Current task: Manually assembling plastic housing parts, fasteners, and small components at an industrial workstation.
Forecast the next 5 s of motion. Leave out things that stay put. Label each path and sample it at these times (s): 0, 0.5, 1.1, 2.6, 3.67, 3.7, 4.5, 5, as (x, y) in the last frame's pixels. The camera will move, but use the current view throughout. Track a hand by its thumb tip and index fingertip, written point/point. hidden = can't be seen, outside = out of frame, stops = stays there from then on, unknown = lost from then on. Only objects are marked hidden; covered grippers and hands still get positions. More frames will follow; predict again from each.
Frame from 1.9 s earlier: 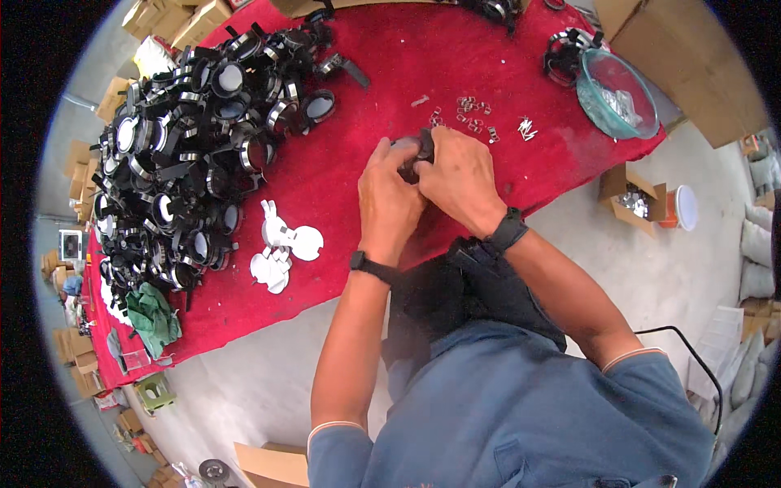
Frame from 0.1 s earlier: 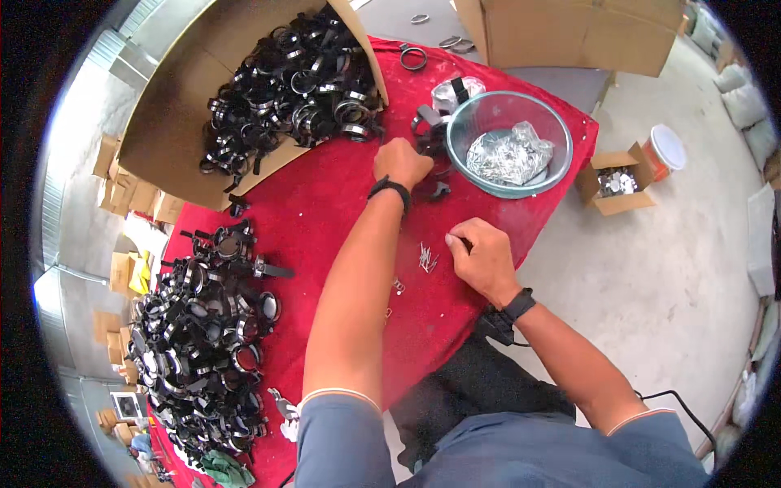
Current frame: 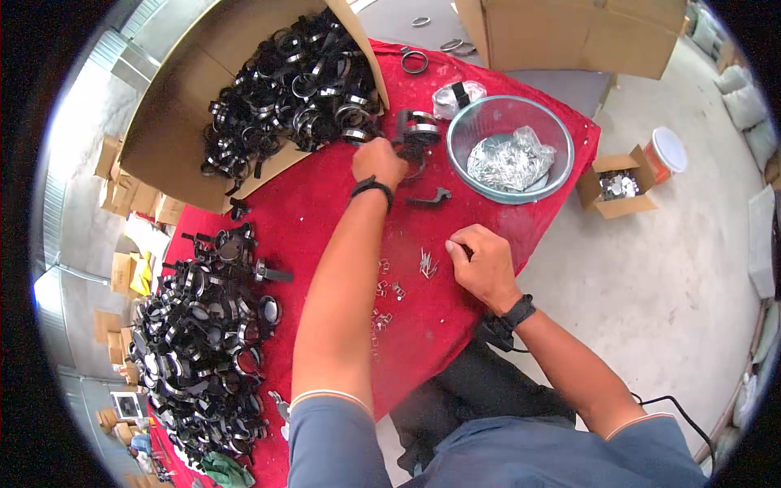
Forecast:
black ring housing with handle: hidden (344, 199) (287, 216) (333, 373) (324, 355) stops
black ring housing with handle: hidden hidden (319, 203) (292, 219) stops
round metal lid with tab: (303, 419) (303, 419) (303, 419) (303, 419) (283, 402) (285, 401) (324, 382) (326, 331)
round metal lid with tab: hidden hidden hidden hidden hidden hidden (316, 395) (340, 355)
black ring housing with handle: (420, 129) (398, 130) stops
left hand: (396, 161)/(385, 158) (333, 191)/(328, 183) (284, 215)/(290, 216) (340, 411)/(340, 408) (286, 399)/(287, 397) (286, 397)/(288, 396) (322, 382)/(326, 377) (342, 353)/(326, 338)
right hand: (450, 244)/(454, 244) (449, 239)/(453, 238) (451, 234)/(456, 233) (371, 397)/(366, 377) (337, 400)/(329, 380) (336, 401)/(327, 382) (352, 401)/(342, 389) (347, 319)/(346, 311)

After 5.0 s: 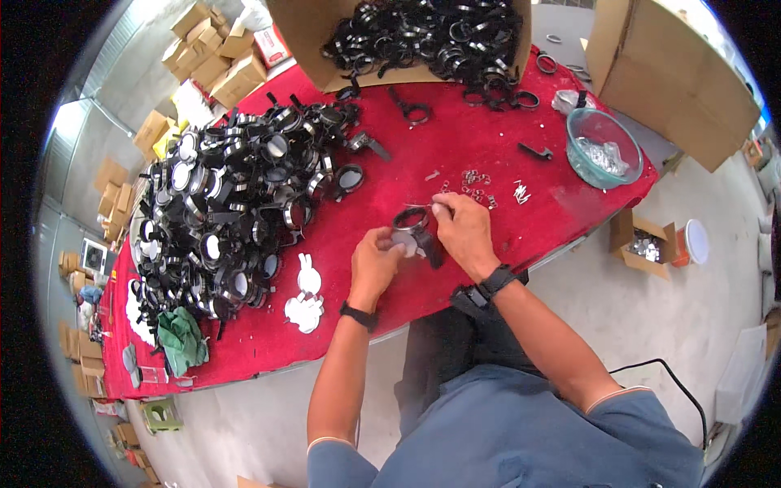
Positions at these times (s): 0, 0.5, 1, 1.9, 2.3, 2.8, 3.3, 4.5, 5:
round metal lid with tab: (419, 205) (405, 221) (413, 219) (413, 226) (406, 228) (410, 226) (408, 225) stops
round metal lid with tab: (403, 243) (341, 278) stops
small wire spring: hidden hidden hidden hidden hidden hidden (460, 201) (412, 231) hidden
left hand: (396, 248)/(384, 230) (386, 238)/(379, 215) (417, 233)/(399, 214) (402, 247)/(400, 227) (403, 256)/(393, 227) (421, 262)/(411, 232) (420, 256)/(410, 227) (406, 240)/(407, 223) (399, 241)/(400, 224)
right hand: (436, 207)/(436, 202) (421, 214)/(423, 209) (431, 224)/(430, 219) (417, 225)/(430, 227) (410, 233)/(422, 230) (461, 199)/(456, 193) (465, 203)/(462, 200) (424, 239)/(415, 233) (455, 216)/(450, 209)

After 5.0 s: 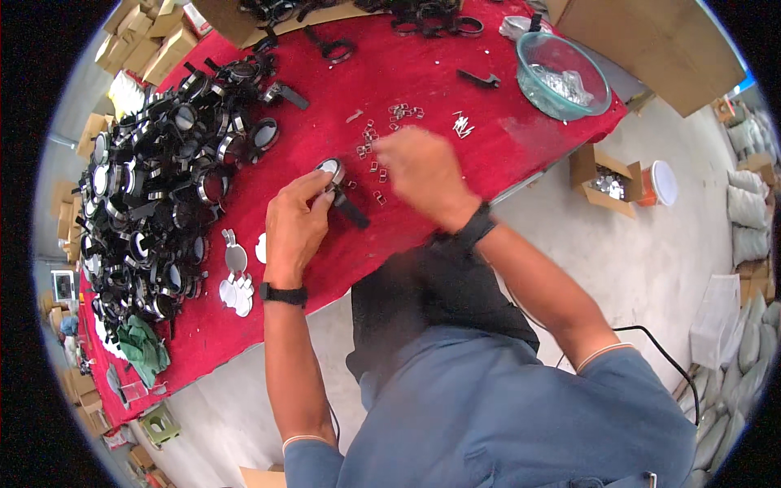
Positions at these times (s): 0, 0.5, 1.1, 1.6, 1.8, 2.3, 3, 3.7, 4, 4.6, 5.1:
black plastic handle piece: (478, 81) (478, 81) (478, 81) (478, 81) (478, 81) (478, 81) (476, 75) (342, 161) (342, 164) (355, 178) (482, 64)
small metal pin: hidden hidden (368, 166) (340, 182) (338, 179) (338, 181) hidden hidden hidden hidden hidden
left hand: (326, 194)/(326, 175) (328, 191)/(327, 174) (324, 192)/(329, 173) (328, 191)/(329, 173) (330, 190)/(329, 172) (331, 192)/(330, 173) (351, 198)/(339, 167) (356, 198)/(333, 167) (349, 188)/(332, 167) (346, 206)/(321, 175) (195, 89)/(181, 62)
right hand: (387, 157)/(381, 149) (462, 109)/(460, 108) (379, 166)/(369, 163) (347, 182)/(340, 179) (346, 176)/(339, 173) (356, 191)/(346, 182) (485, 70)/(485, 69) (360, 174)/(352, 159) (349, 182)/(353, 166) (368, 184)/(366, 176) (505, 117)/(501, 104)

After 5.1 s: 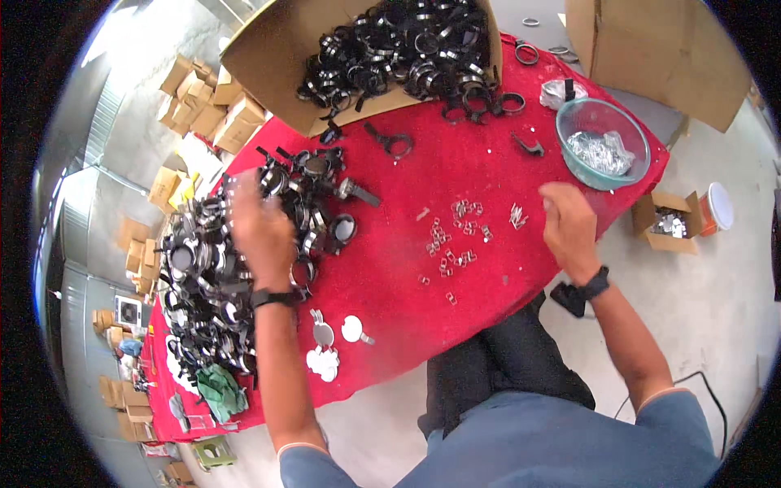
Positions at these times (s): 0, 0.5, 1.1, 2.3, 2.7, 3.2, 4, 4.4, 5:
black ring housing with handle: (398, 145) (405, 156) (416, 323) (388, 287) (388, 287) (388, 287) (400, 286) (389, 298) (399, 287)
round metal lid with tab: (353, 328) (353, 328) (353, 328) (366, 351) (398, 336) (396, 262) (409, 266) (407, 269) (413, 263)
left hand: (271, 198)/(252, 174) (408, 165)/(397, 158) (400, 309)/(418, 312) (381, 353)/(359, 348) (407, 332)/(393, 333) (408, 275)/(392, 248) (412, 276)/(398, 257) (417, 275)/(398, 261) (416, 280)/(408, 264)
right hand: (551, 201)/(546, 189) (545, 219)/(542, 212) (453, 336)/(453, 318) (405, 347)/(402, 329) (420, 329)/(418, 320) (414, 249)/(416, 247) (426, 259)/(425, 252) (427, 269)/(428, 264) (427, 281)/(429, 281)

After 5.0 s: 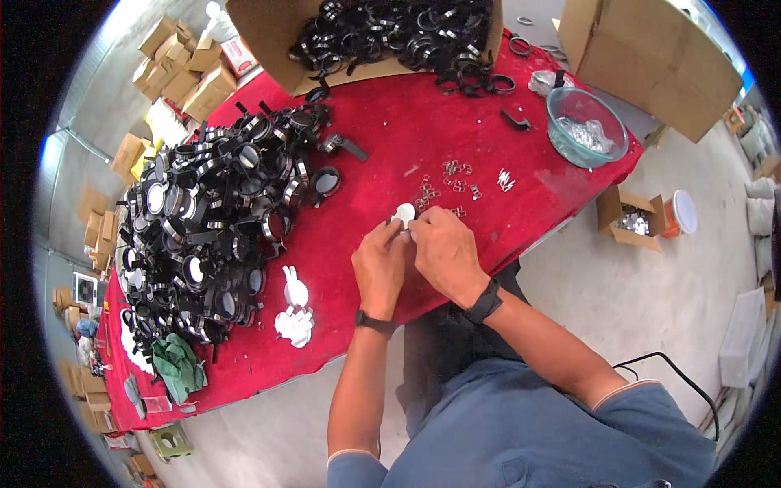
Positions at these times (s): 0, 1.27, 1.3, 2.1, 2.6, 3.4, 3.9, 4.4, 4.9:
black ring housing with handle: (404, 222) (416, 229) (416, 228) (409, 230) (404, 232) (398, 241) (409, 231) stops
small wire spring: hidden hidden hidden (439, 256) (428, 236) (407, 236) hidden hidden hidden
small metal pin: hidden hidden hidden hidden hidden hidden hidden (502, 185) (468, 212)
left hand: (402, 237)/(394, 220) (409, 265)/(397, 231) (408, 265)/(397, 230) (411, 263)/(400, 230) (418, 255)/(404, 224) (407, 238)/(409, 222) (399, 243)/(402, 223) stops
right hand: (417, 234)/(418, 234) (408, 222)/(413, 221) (421, 218)/(424, 217) (448, 251)/(446, 241) (440, 238)/(430, 231) (424, 236)/(410, 227) (450, 217)/(445, 206) (512, 188)/(509, 185) (476, 215)/(472, 209)

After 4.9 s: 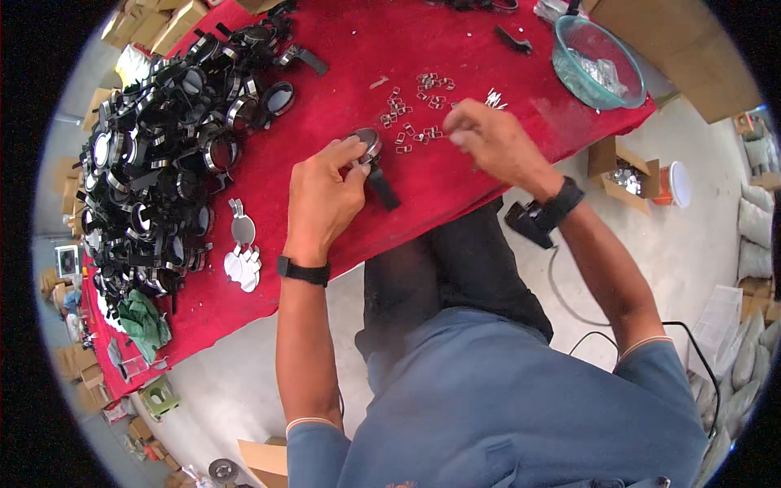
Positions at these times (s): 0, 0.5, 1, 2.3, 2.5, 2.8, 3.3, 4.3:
black plastic handle piece: (514, 41) (514, 41) (514, 41) (505, 39) (476, 44) (390, 132) (439, 105) (439, 105)
small metal pin: (448, 133) (373, 157) (370, 153) hidden hidden hidden hidden hidden
left hand: (359, 167)/(363, 143) (357, 167)/(362, 143) (355, 166)/(362, 143) (372, 182)/(362, 147) (375, 193)/(362, 149) (384, 185)/(369, 142) (374, 165)/(366, 142) (383, 167)/(370, 141)
right hand: (457, 137)/(453, 130) (386, 159)/(375, 155) (380, 152)/(373, 146) (511, 42)/(509, 40) (485, 54)/(484, 48) (403, 148)/(402, 129) (414, 133)/(417, 128) (436, 127)/(429, 110)

